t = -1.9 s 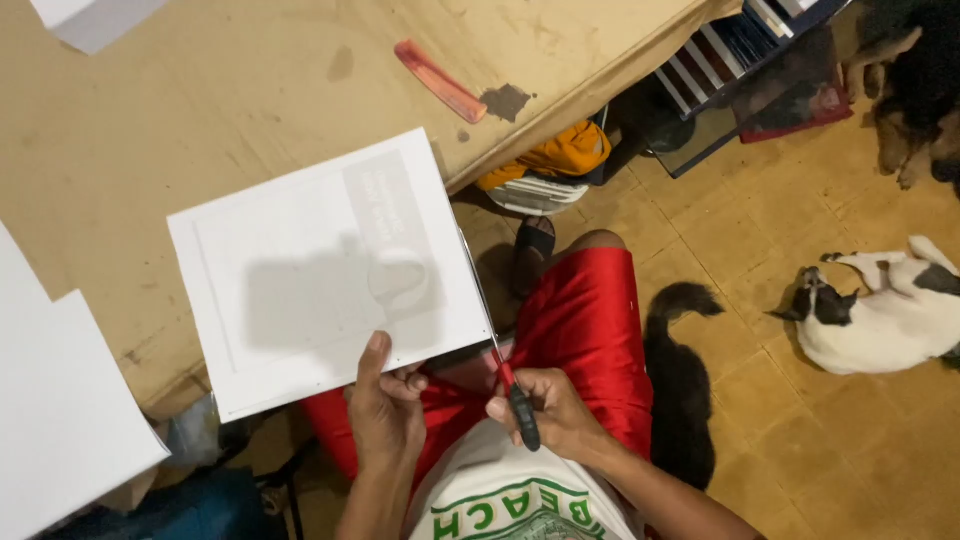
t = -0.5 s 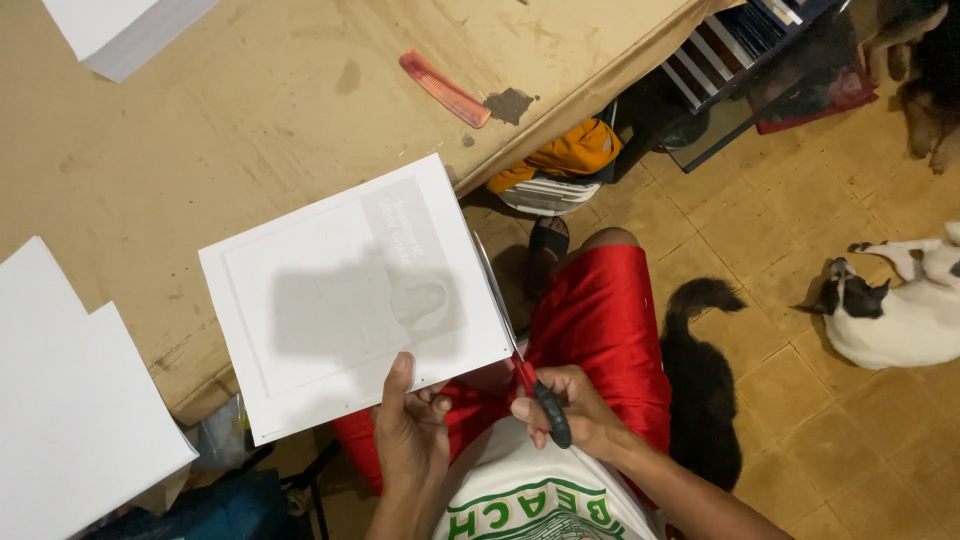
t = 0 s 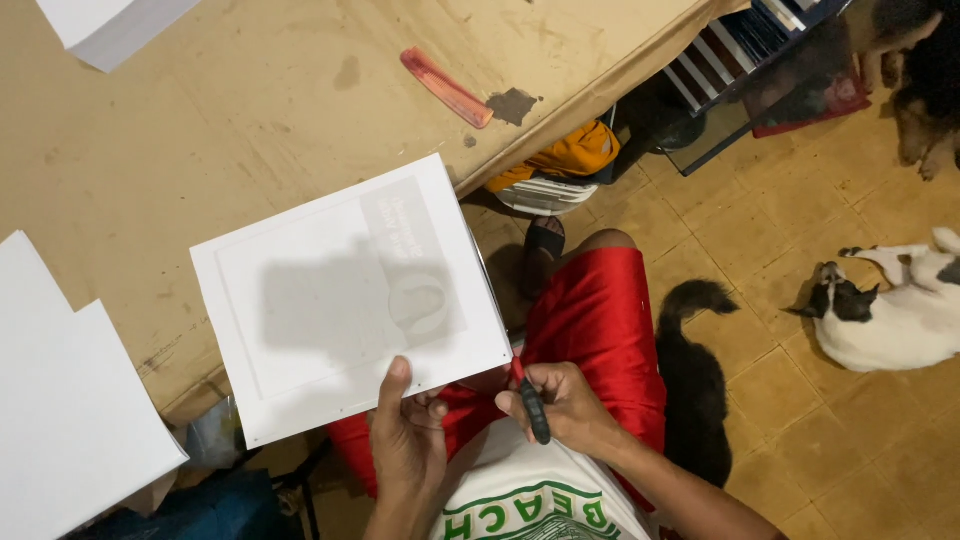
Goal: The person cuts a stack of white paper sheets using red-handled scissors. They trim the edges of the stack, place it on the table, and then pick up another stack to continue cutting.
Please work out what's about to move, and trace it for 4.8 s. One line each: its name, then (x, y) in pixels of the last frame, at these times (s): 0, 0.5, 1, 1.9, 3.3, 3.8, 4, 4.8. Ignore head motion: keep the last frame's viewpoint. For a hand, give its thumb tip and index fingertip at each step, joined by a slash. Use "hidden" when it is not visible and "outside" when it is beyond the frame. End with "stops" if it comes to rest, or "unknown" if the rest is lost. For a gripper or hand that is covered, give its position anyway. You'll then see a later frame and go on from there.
stack of white printed paper sheets: (350, 299) (348, 301) (351, 315) (350, 327) (347, 337) (238, 310) (234, 309) (247, 279)
red-handled scissors: (514, 360) (523, 364) (510, 357) (504, 354) (501, 341) (519, 329) (513, 335) (476, 380)
left hand: (403, 362)/(411, 355) (403, 365)/(414, 356) (401, 379)/(408, 372) (396, 395)/(394, 374) (394, 405)/(398, 389) (149, 412)/(180, 382) (166, 499)/(187, 420) (376, 338)/(373, 324)
right hand: (496, 403)/(530, 420) (519, 414)/(530, 426) (491, 404)/(523, 414) (486, 402)/(504, 404) (483, 386)/(495, 391) (503, 364)/(514, 384) (495, 369)/(509, 387) (478, 428)/(488, 429)

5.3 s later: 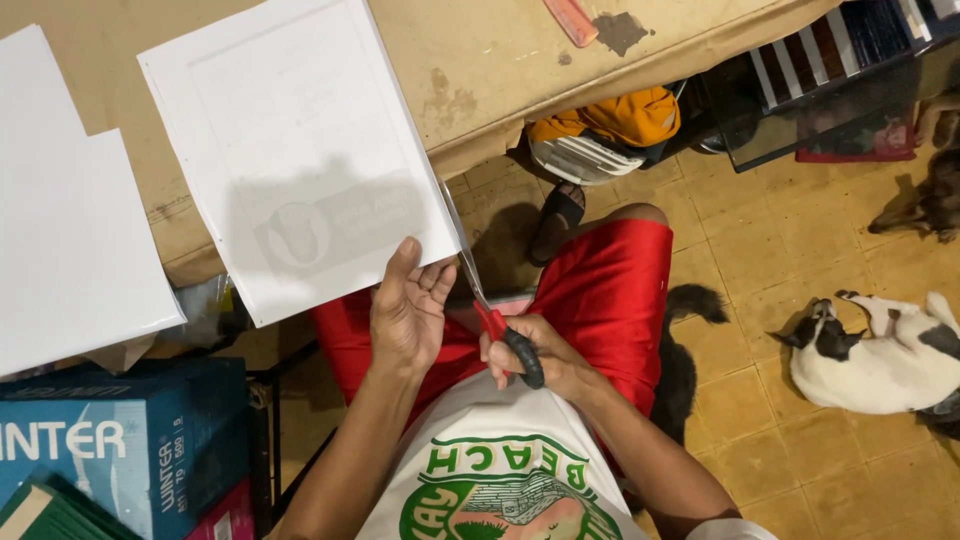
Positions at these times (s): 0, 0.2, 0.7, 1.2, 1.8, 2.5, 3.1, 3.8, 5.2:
stack of white printed paper sheets: (300, 147) (301, 146) (298, 146) (300, 156) (302, 153) (301, 155) (312, 160) (343, 220) (346, 207)
red-handled scissors: (485, 309) (485, 308) (487, 310) (485, 309) (487, 305) (489, 312) (495, 316) (505, 335) (528, 344)
left hand: (411, 245)/(424, 237) (411, 246)/(423, 240) (412, 245)/(423, 239) (417, 252)/(424, 245) (422, 250)/(424, 245) (416, 246)/(425, 249) (370, 266)/(384, 266) (398, 329)/(402, 317) (408, 322)/(421, 353)
right hand: (487, 354)/(484, 365) (485, 354)/(482, 365) (481, 354)/(484, 367) (479, 355)/(491, 370) (489, 350)/(486, 365) (477, 356)/(502, 367) (481, 360)/(503, 369) (487, 373)/(515, 384) (519, 388)/(534, 393)

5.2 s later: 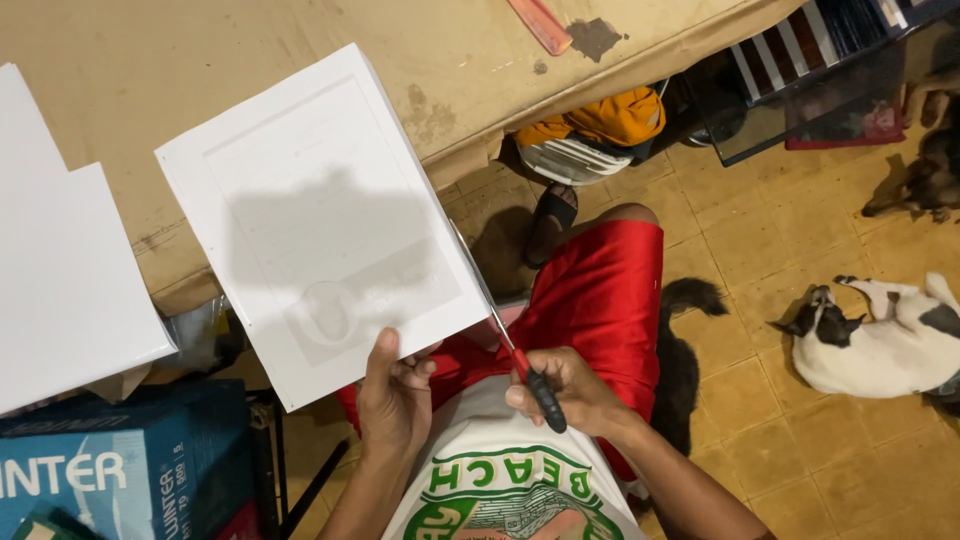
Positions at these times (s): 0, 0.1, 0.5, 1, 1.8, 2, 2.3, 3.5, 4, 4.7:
stack of white printed paper sheets: (322, 225) (322, 227) (318, 228) (323, 222) (321, 221) (321, 219) (322, 220) (317, 227) (322, 236) (328, 252)
red-handled scissors: (514, 351) (518, 353) (513, 351) (541, 353) (519, 354) (520, 360) (517, 361) (515, 354) (499, 332) (497, 342)
left hand: (393, 335)/(407, 367) (391, 337)/(406, 374) (392, 334)/(404, 339) (404, 342)/(414, 298) (425, 318)/(442, 302) (426, 317)/(443, 300) (430, 316)/(443, 303) (429, 317)/(449, 315) (397, 339)/(408, 334) (396, 351)/(414, 335)
right hand: (506, 397)/(523, 401) (514, 399)/(531, 404) (503, 395)/(533, 397) (545, 399)/(553, 405) (515, 401)/(526, 396) (509, 405)/(521, 401) (506, 406)/(529, 408) (502, 400)/(528, 403) (487, 377)/(511, 381) (480, 380)/(516, 391)

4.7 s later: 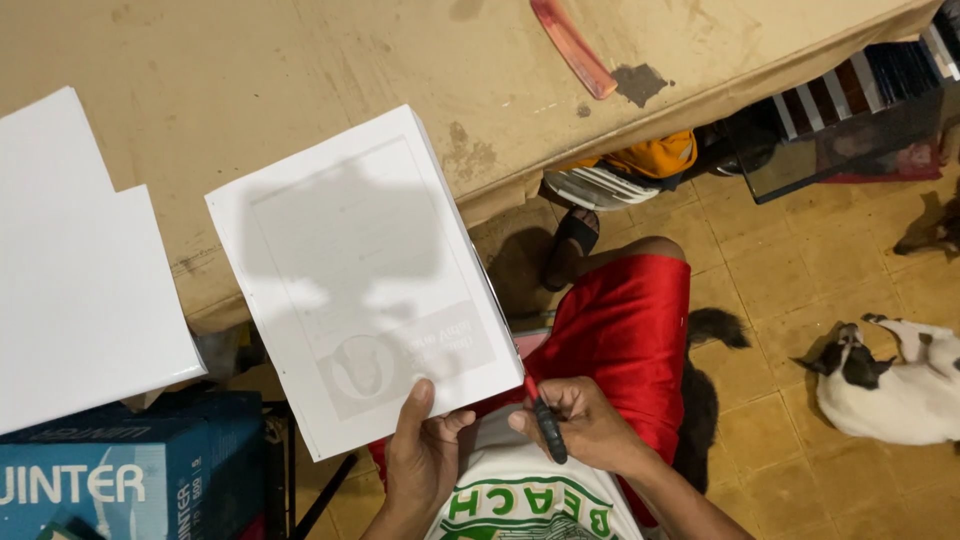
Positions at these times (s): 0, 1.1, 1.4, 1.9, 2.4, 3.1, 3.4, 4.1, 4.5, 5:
stack of white printed paper sheets: (363, 280) (367, 308) (369, 308) (373, 319) (372, 317) (372, 334) (373, 334) (375, 349) (370, 357) (371, 359)
red-handled scissors: (528, 381) (518, 367) (528, 367) (518, 369) (526, 372) (503, 358) (509, 366) (501, 348) (491, 352) (492, 352)
left hand: (426, 384)/(443, 367) (426, 411)/(432, 378) (426, 410)/(441, 385) (429, 417)/(419, 381) (427, 418)/(438, 386) (419, 435)/(414, 404) (420, 439)/(423, 404) (412, 447)/(443, 443) (408, 454)/(406, 434) (410, 452)/(421, 452)
right hand: (510, 419)/(546, 433) (518, 422)/(525, 420) (520, 416)/(534, 427) (510, 420)/(521, 422) (518, 424)/(527, 426) (487, 402)/(491, 406) (497, 417)/(493, 407) (483, 386)/(513, 402) (477, 393)/(487, 399) (469, 392)/(466, 387)

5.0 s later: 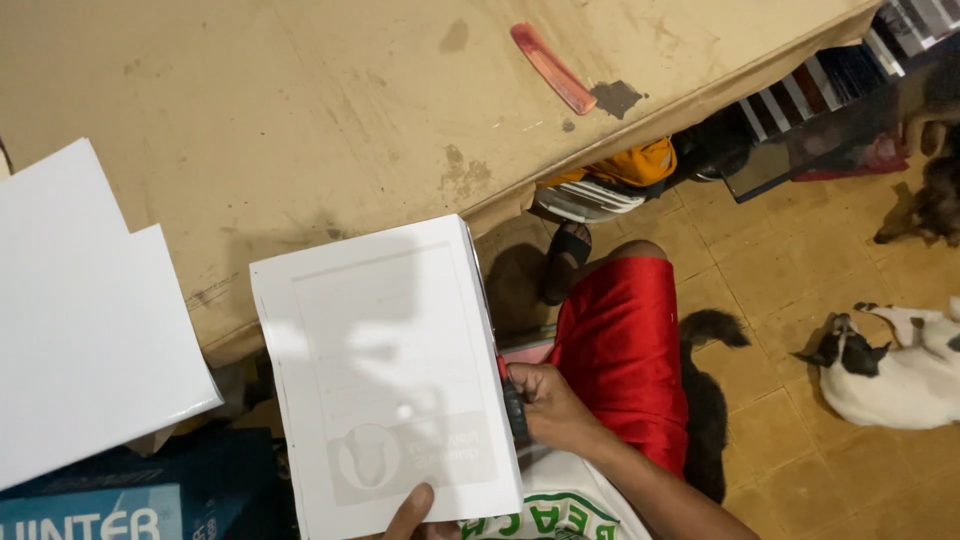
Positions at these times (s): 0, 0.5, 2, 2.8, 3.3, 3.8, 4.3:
stack of white printed paper sheets: (384, 382) (383, 384) (362, 235) stops
red-handled scissors: (501, 364) (501, 365) (529, 387) (526, 390) (524, 377) (549, 381) (534, 400)
left hand: (429, 470)/(440, 471) (431, 475)/(444, 481) (467, 335)/(469, 324) (469, 332)/(456, 312) (471, 332)/(470, 329) stops
right hand: (483, 406)/(479, 401) (486, 403)/(491, 407) (514, 429)/(530, 435) (511, 429)/(552, 439) (508, 420)/(524, 428) (533, 426)/(550, 430) (520, 451)/(534, 450)

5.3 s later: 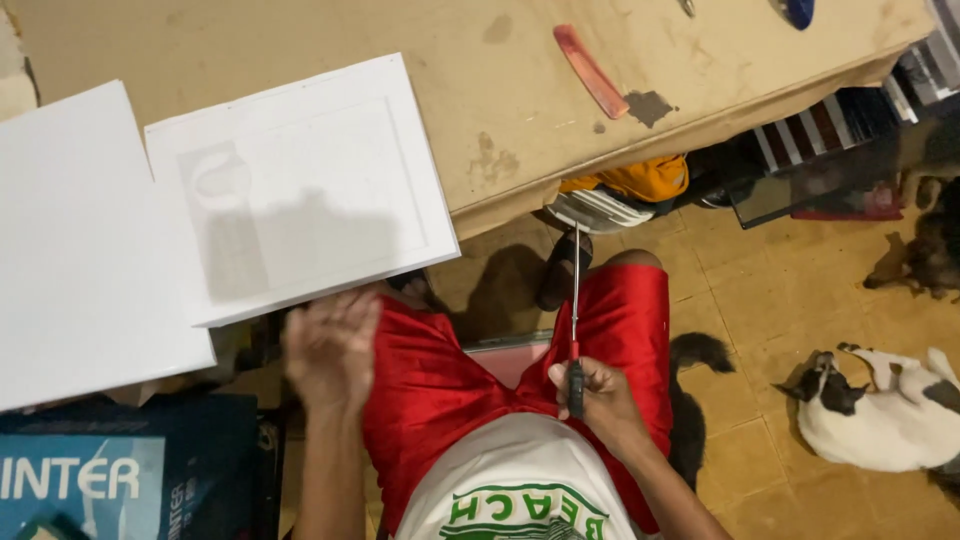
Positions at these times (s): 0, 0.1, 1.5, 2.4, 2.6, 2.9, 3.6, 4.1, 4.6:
stack of white printed paper sheets: (300, 192) (300, 192) (404, 194) (409, 199) (411, 196) (411, 197) (403, 204) (418, 239) (422, 244)
left hand: (305, 310)/(333, 308) (354, 274)/(369, 258) (496, 283)/(500, 279) (506, 276)/(506, 272) (505, 277)/(505, 284) (506, 276)/(506, 284) (457, 284)/(465, 292) (475, 315)/(474, 301) (480, 321)/(479, 308)
right hand: (552, 374)/(553, 384) (549, 382)/(547, 381) (547, 383)/(555, 397) (539, 389)/(553, 396) (556, 383)/(564, 399) (540, 386)/(572, 394) (542, 388)/(561, 398) (547, 388)/(571, 404) (586, 397)/(580, 415)

